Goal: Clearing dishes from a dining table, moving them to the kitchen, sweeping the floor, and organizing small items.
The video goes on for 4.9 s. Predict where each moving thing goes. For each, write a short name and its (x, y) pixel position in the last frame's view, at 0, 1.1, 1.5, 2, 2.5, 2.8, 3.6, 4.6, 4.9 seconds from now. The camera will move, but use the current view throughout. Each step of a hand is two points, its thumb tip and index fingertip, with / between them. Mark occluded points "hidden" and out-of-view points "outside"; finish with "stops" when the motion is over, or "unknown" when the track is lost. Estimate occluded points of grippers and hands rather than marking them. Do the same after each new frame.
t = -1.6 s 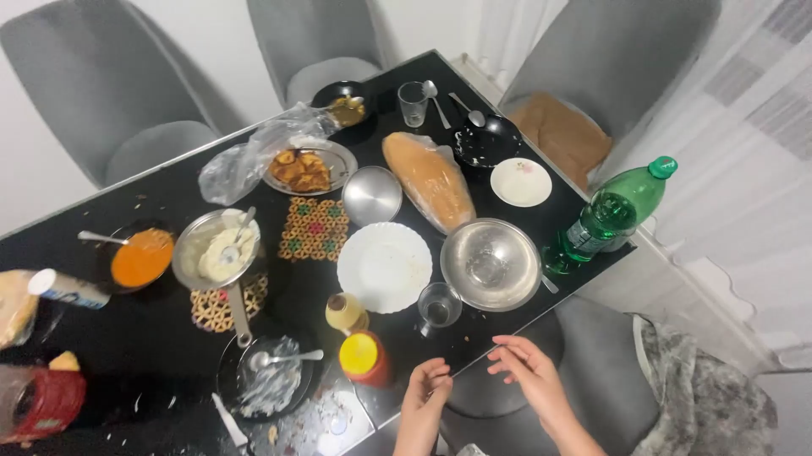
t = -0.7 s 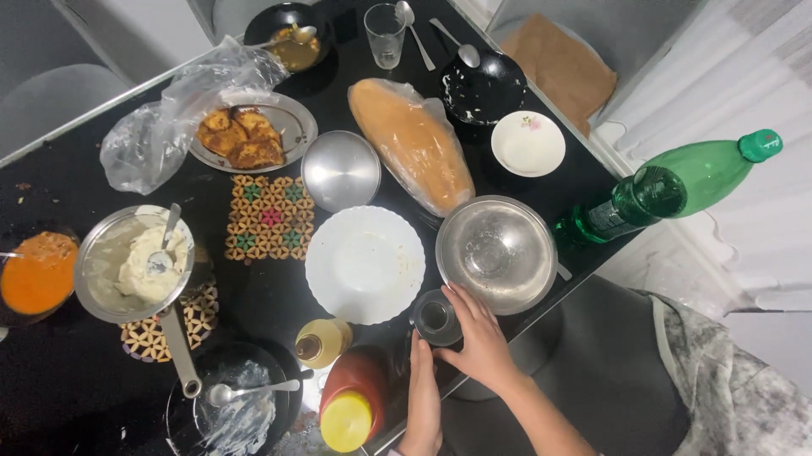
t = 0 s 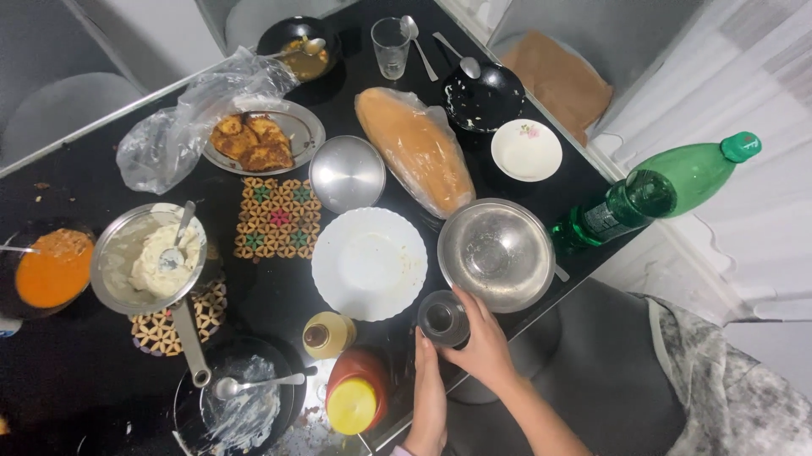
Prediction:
clear drinking glass: (444, 319) outside outside outside outside outside hidden hidden hidden
left hand: (423, 341)/(415, 327) outside outside outside outside outside outside unknown
right hand: (433, 345)/(453, 287) outside/(532, 410) outside outside outside outside unknown

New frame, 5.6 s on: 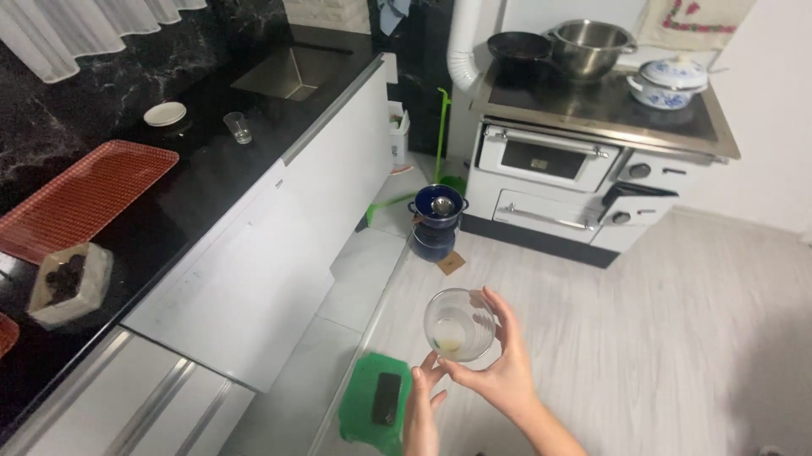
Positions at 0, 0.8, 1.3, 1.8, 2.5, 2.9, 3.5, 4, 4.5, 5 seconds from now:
clear drinking glass: (458, 324) (473, 210) (411, 154) (363, 128) (308, 105) (286, 109) (264, 118) (261, 117) stops
left hand: (413, 371)/(437, 352) (444, 256)/(453, 251) (394, 202)/(402, 204) (356, 190)/(366, 186) (310, 144)/(321, 154) (292, 143)/(299, 150) (266, 144)/(281, 158) (265, 141)/(281, 155) (297, 136)/(313, 146) (363, 142)/(376, 153)
right hand: (444, 361)/(485, 290) (465, 240)/(487, 184) (406, 180)/(422, 133) (363, 150)/(372, 110) (313, 118)/(309, 92) (289, 120)/(287, 97) (265, 129)/(268, 107) (261, 128)/(267, 105) (302, 119)/(304, 97) (374, 116)/(380, 102)

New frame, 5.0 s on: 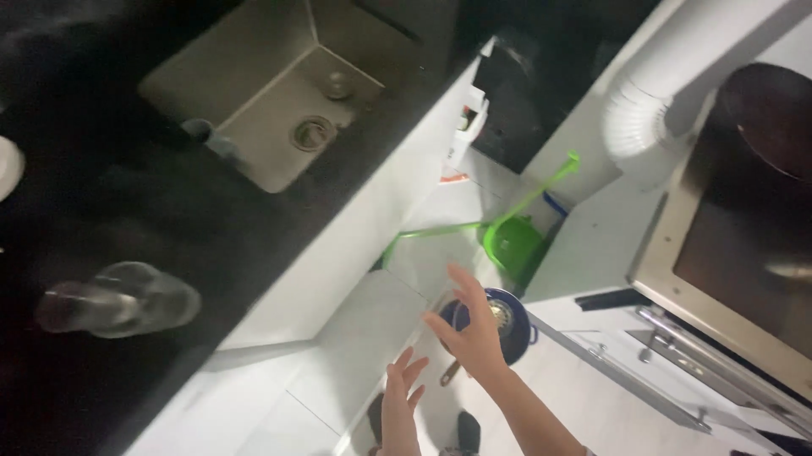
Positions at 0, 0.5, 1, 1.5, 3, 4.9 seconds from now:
blue enamel pot with skimmer: (500, 327) (500, 327) (500, 327) (500, 327) (495, 334) (362, 271)
left hand: (388, 365)/(413, 348) (494, 373)/(503, 371) (468, 330)/(473, 336) (443, 318)/(435, 321) (439, 327)/(445, 332) unknown
right hand: (427, 315)/(450, 268) (548, 341)/(555, 313) (559, 337)/(560, 325) (542, 328)/(546, 325) (546, 331)/(542, 329) (440, 218)/(432, 194)

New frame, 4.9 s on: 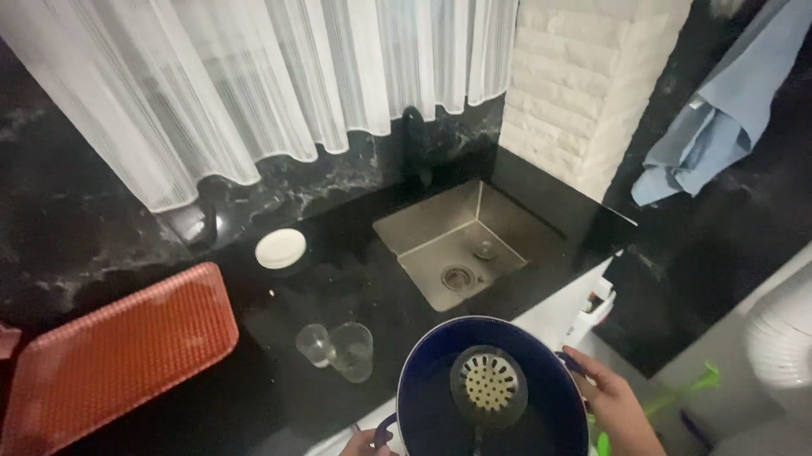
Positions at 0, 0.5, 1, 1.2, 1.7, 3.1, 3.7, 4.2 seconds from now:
blue enamel pot with skimmer: (491, 395) (431, 307) (386, 240) (370, 233) (352, 225) (339, 224) stops
right hand: (568, 373)/(563, 353) (500, 264)/(494, 250) (428, 202)/(431, 196) (413, 199)/(417, 196) (390, 199)/(392, 198) (395, 210)/(394, 202) (453, 313)/(447, 298) (581, 428)/(573, 414)

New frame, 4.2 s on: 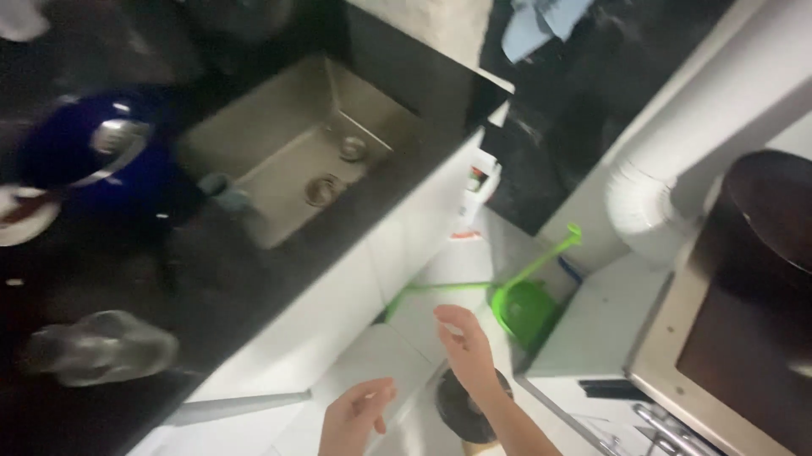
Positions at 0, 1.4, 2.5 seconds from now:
portable gas burner with blue cylinder: (469, 403) (469, 403) (472, 368)
left hand: (384, 384)/(393, 386) (456, 425)/(429, 431) (427, 394)/(434, 412)
right hand: (443, 327)/(435, 315) (512, 421)/(517, 429) (466, 370)/(474, 392)

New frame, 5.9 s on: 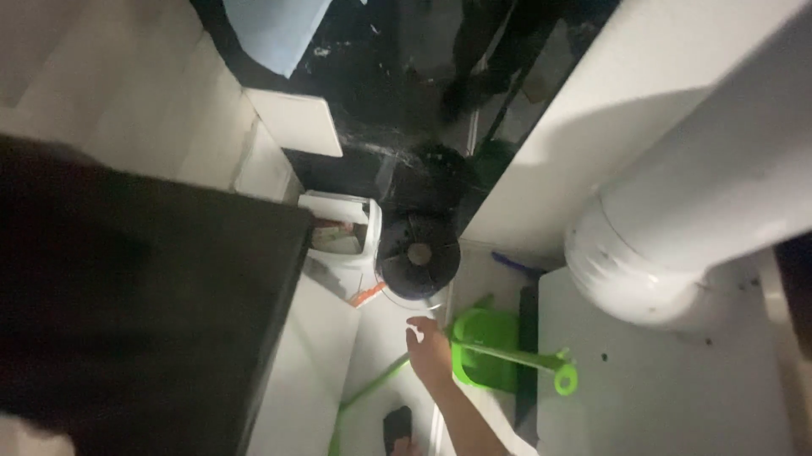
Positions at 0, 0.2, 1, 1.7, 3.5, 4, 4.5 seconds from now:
green broom: (376, 381) (376, 381) (376, 381) (376, 381) hidden hidden outside
right hand: (411, 331)/(408, 322) (421, 372)/(414, 361) outside (415, 453)/(414, 445) unknown

